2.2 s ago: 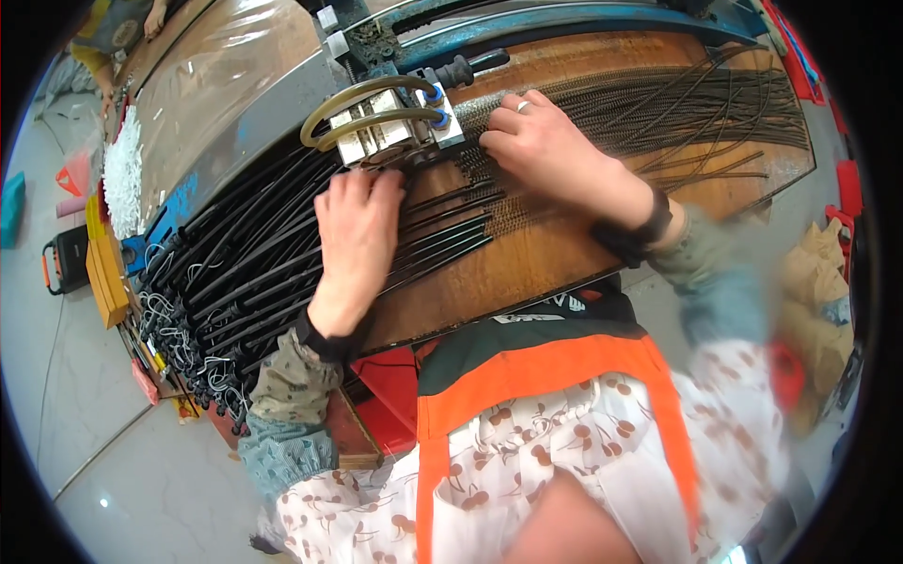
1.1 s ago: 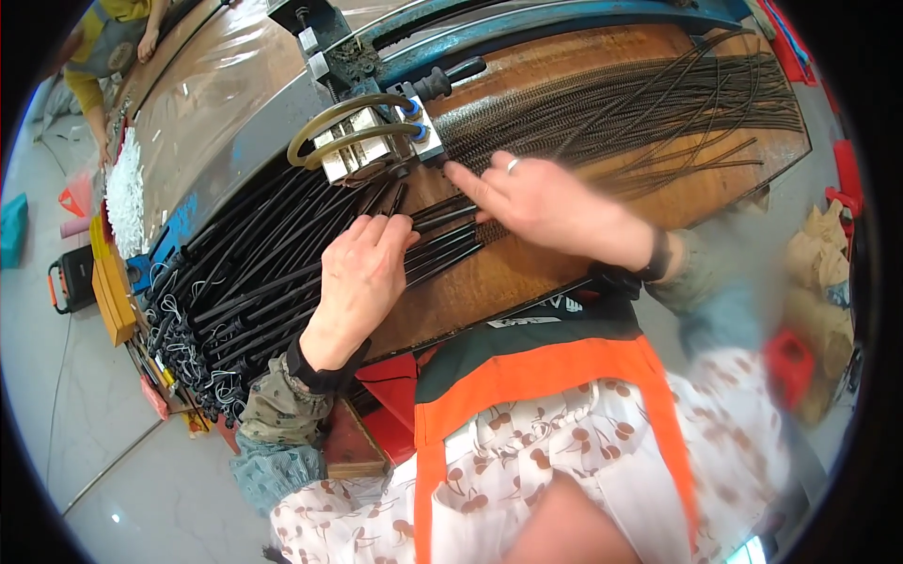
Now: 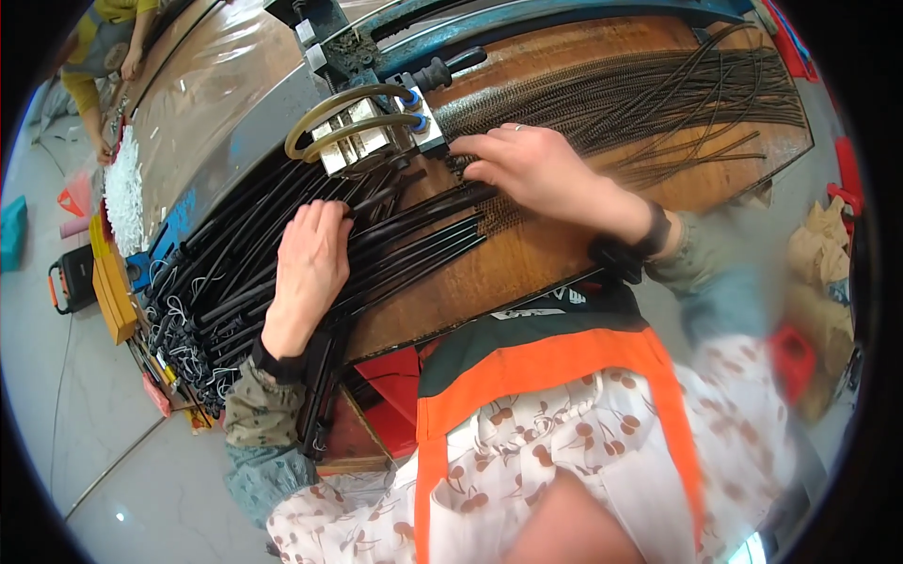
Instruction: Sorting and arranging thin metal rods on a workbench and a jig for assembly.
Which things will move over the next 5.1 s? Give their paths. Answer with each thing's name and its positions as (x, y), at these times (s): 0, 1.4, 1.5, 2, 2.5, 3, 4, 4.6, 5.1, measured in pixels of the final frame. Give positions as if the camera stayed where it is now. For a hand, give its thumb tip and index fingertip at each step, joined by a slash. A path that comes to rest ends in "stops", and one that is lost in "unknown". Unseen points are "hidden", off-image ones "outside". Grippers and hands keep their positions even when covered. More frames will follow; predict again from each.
bunch of black tubes: (346, 254) (332, 271) (333, 264) (331, 262) (319, 268) (332, 270) (346, 251) (356, 219) (415, 110)
left hand: (344, 221)/(343, 210) (397, 232)/(404, 220) (400, 223)/(405, 211) (348, 208)/(344, 188) (390, 225)/(396, 200) (439, 231)/(440, 212) (427, 235)/(422, 199) (415, 190)/(419, 150) (456, 98)/(474, 49)
right hand: (473, 172)/(464, 150) (489, 207)/(452, 184) (487, 204)/(449, 172) (533, 208)/(522, 205) (475, 204)/(472, 189) (488, 218)/(469, 190) (527, 195)/(499, 146) (600, 100)/(598, 86) (670, 64)/(669, 51)

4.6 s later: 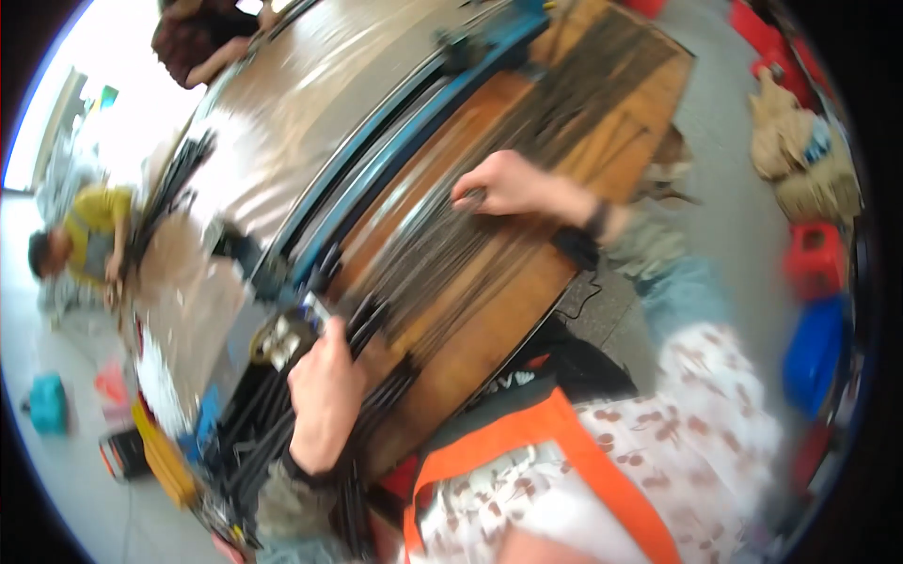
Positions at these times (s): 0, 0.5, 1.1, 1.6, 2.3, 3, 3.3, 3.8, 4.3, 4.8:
bunch of black tubes: (317, 381) (310, 308) (336, 321) (323, 404) (340, 421) (345, 415) (342, 424) (337, 424) (345, 426) (365, 419)
left hand: (351, 350)/(341, 322) (343, 281)/(338, 242) (373, 306)/(364, 276) (355, 374)/(344, 342) (369, 376)/(367, 358) (397, 371)/(376, 362) (387, 382)/(379, 358) (357, 398)/(351, 367) (405, 369)/(383, 347) (405, 383)/(392, 356)
right hand: (462, 211)/(457, 198) (500, 136)/(489, 127) (497, 142)/(498, 136) (486, 263)/(458, 242) (456, 297)/(454, 280) (457, 322)/(460, 295) (461, 313)/(466, 289) (444, 321)/(446, 298) (447, 318)/(437, 296) (445, 330)/(443, 307)

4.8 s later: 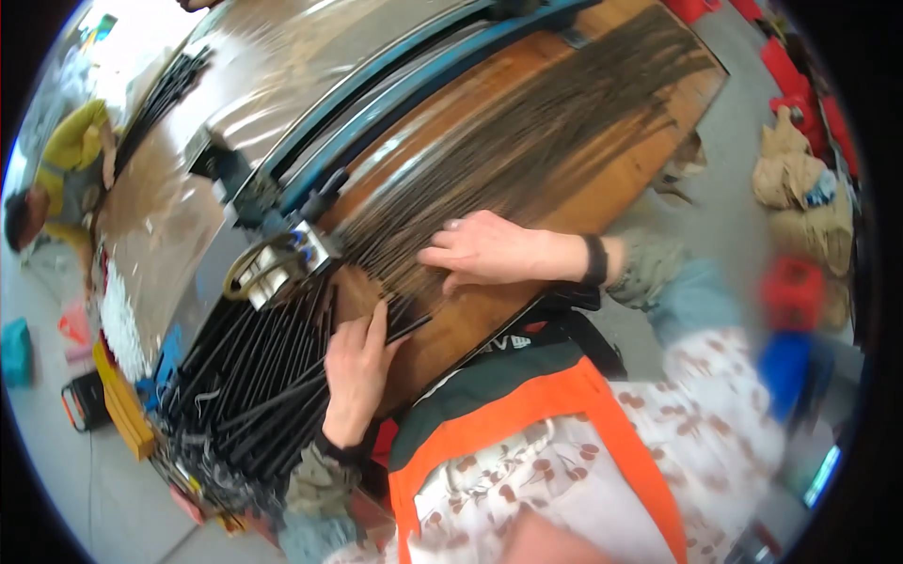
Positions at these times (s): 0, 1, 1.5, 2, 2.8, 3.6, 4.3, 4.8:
black tube with end fitting: (325, 378) (279, 358) (290, 357) (281, 339) (106, 408) (159, 324) (171, 314) (162, 314)
long thin coil spring: hidden (523, 192) (533, 200) (538, 177) (173, 75) (370, 79) (375, 80) (379, 78)
left hand: (392, 337)/(381, 306) (339, 317)/(341, 278) (354, 319)/(362, 286) (321, 320)/(341, 271) (105, 389)/(83, 363) (195, 261)/(192, 244) (240, 200)/(239, 207) (240, 196)/(237, 204)
right hand: (444, 281)/(445, 255) (454, 243)/(456, 236) (453, 271)/(461, 255) (450, 245)/(436, 207) (210, 209)/(209, 200) outside (480, 5)/(477, 1) (479, 2)/outside

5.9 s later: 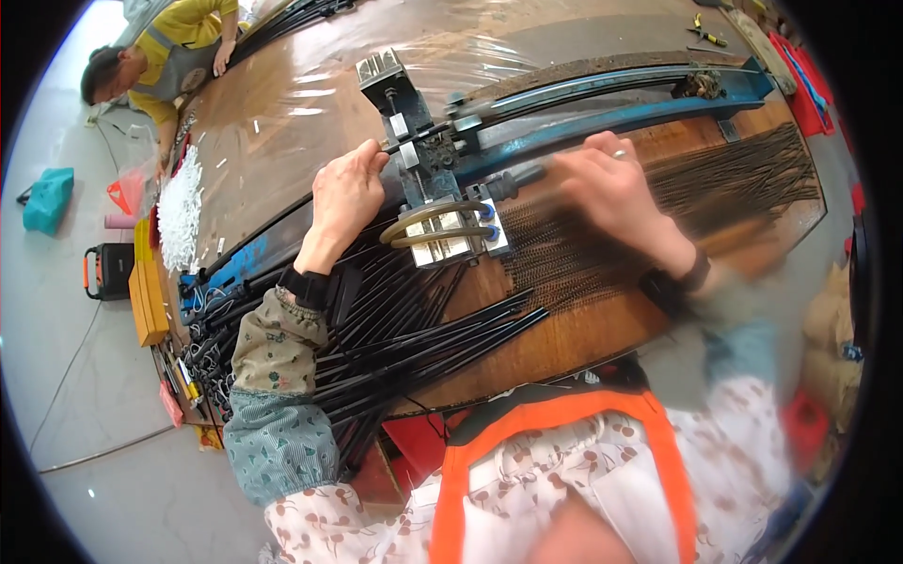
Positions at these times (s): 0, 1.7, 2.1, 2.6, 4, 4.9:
black tube with end fitting: (303, 202) (357, 278) (190, 254) (202, 302) (276, 221) (296, 214)
long thin coil spring: hidden (680, 235) (484, 79) (301, 10) (536, 92) hidden
left hand: (381, 156)/(370, 164) (422, 279)/(484, 226) (210, 241)/(203, 216) (199, 296)/(189, 284) (386, 154)/(376, 162) (365, 152)/(364, 155)
right hand: (569, 180)/(560, 158) (564, 248)/(562, 226) (604, 132)/(600, 115) (375, 148)/(375, 141) (655, 87)/(648, 71) (545, 182)/(540, 163)

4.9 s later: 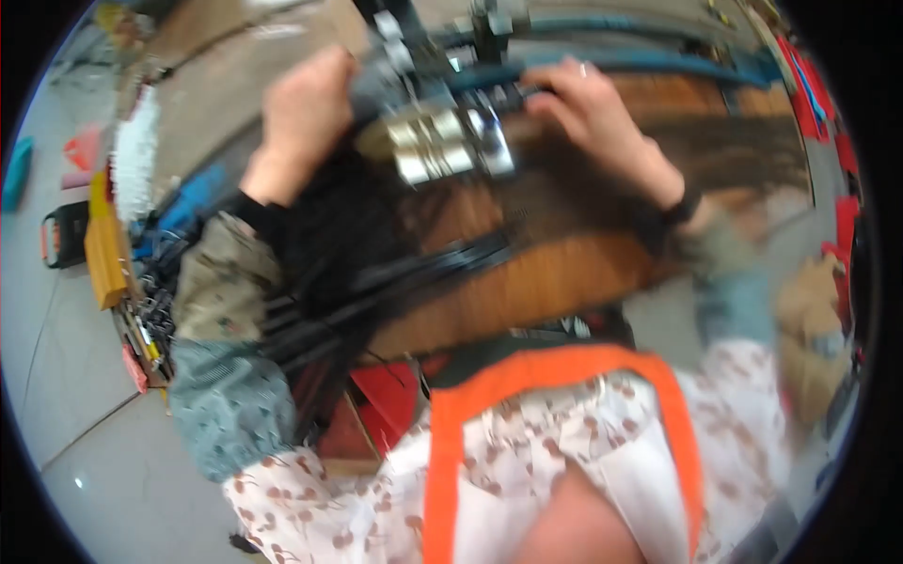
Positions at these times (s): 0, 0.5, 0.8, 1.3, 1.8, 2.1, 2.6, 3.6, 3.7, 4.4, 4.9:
black tube with end fitting: (254, 148) (236, 99) (227, 70) (216, 23) (216, 23) (216, 23) (216, 23) (216, 23) hidden hidden hidden
black tube with end fitting: hidden (350, 279) (357, 244) (331, 132) (134, 109) (131, 171) (168, 207) (243, 141) (232, 156) (251, 137) (225, 70)
long thin coil spring: hidden (606, 211) (652, 153) (732, 176) outside outside (483, 3) (551, 33) (526, 33) (598, 29) hidden
left hand: (337, 72)/(336, 75) (439, 279)/(438, 261) (434, 230)/(460, 193) (443, 119)/(511, 77) (158, 71)/(158, 27) (106, 189)/(91, 155) (152, 213)/(138, 187) (354, 77)/(344, 78) (353, 79)/(341, 83) (344, 74)/(331, 82) (338, 176)/(335, 153)
right hand: (542, 116)/(538, 95) (533, 222)/(522, 212) (625, 154)/(620, 155) (625, 133)/(639, 104) (634, 72)/(634, 57) (378, 40)/(371, 36) (416, 31)/(426, 26) (670, 39)/(669, 28) (649, 47)/(642, 24) (538, 117)/(529, 100) (512, 230)/(504, 217)

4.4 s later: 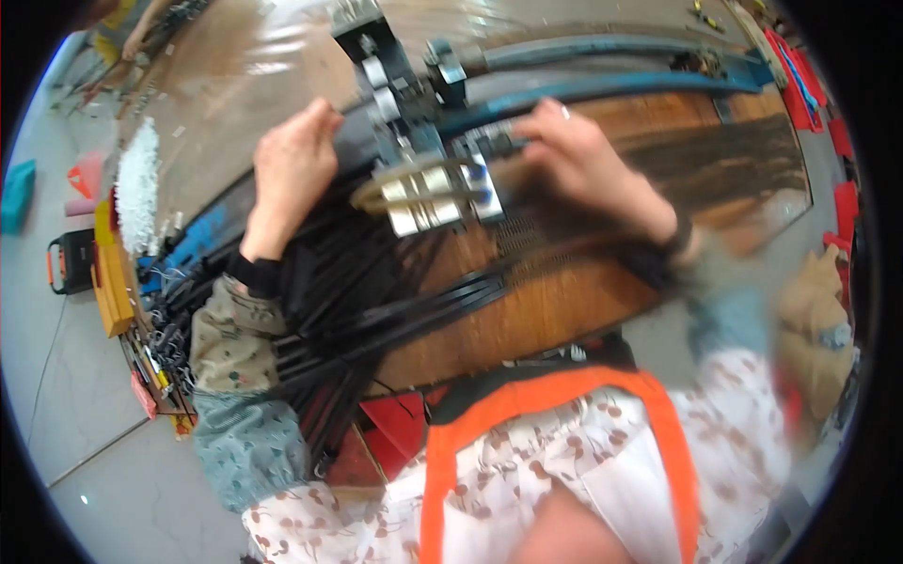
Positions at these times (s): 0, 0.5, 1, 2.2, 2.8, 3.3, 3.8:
black tube with end fitting: (247, 176) (218, 110) stops
black tube with end fitting: hidden (389, 300) (350, 220) (328, 144) (102, 249) (150, 264) (150, 263)
long thin coil spring: hidden (630, 236) (688, 172) (692, 137) outside (319, 102) (343, 108)
left hand: (331, 117)/(319, 125) (332, 220)/(327, 197) (396, 212)/(425, 154) (375, 149)/(439, 91) (102, 240)/(91, 221) (148, 262)/(139, 249) (153, 251)/(143, 240)
right hand: (524, 148)/(514, 131) (505, 261)/(497, 249) (620, 174)/(633, 159) (646, 140)/(656, 99) (372, 82)/(372, 74) (337, 114)/(344, 104) (337, 117)/(344, 112)

